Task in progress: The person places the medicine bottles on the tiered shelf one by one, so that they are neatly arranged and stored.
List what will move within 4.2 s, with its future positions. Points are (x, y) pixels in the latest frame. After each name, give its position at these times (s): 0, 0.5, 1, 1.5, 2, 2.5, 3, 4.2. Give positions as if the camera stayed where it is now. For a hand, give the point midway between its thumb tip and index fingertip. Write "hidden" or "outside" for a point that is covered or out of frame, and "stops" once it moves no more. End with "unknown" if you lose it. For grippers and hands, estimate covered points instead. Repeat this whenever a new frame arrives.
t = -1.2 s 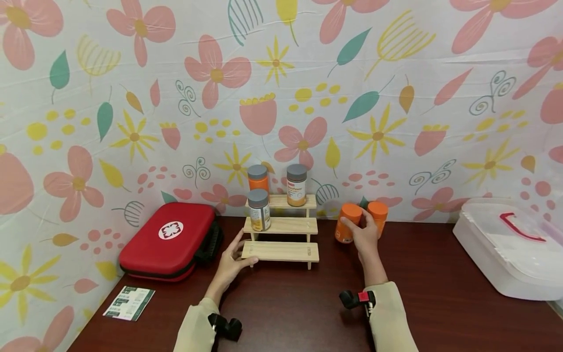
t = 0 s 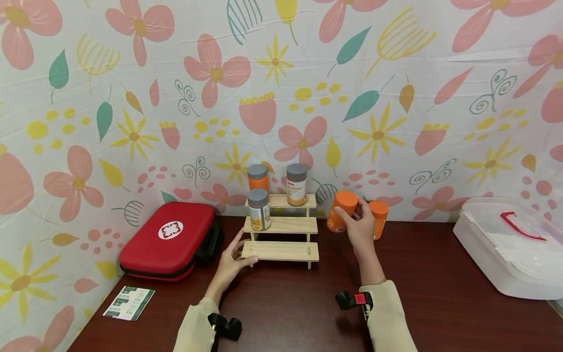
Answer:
orange medicine bottle with orange cap: (341, 211) (315, 211) (297, 208) stops
right hand: (354, 200) (327, 199) (306, 196) (305, 197) (316, 197) (358, 197) (392, 201) (391, 211)

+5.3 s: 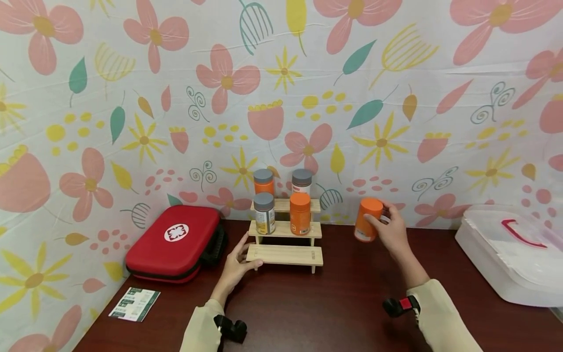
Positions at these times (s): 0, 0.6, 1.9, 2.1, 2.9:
orange medicine bottle with orange cap: (368, 220) (336, 222) (269, 241) stops
right hand: (381, 206) (347, 208) (279, 229) stops

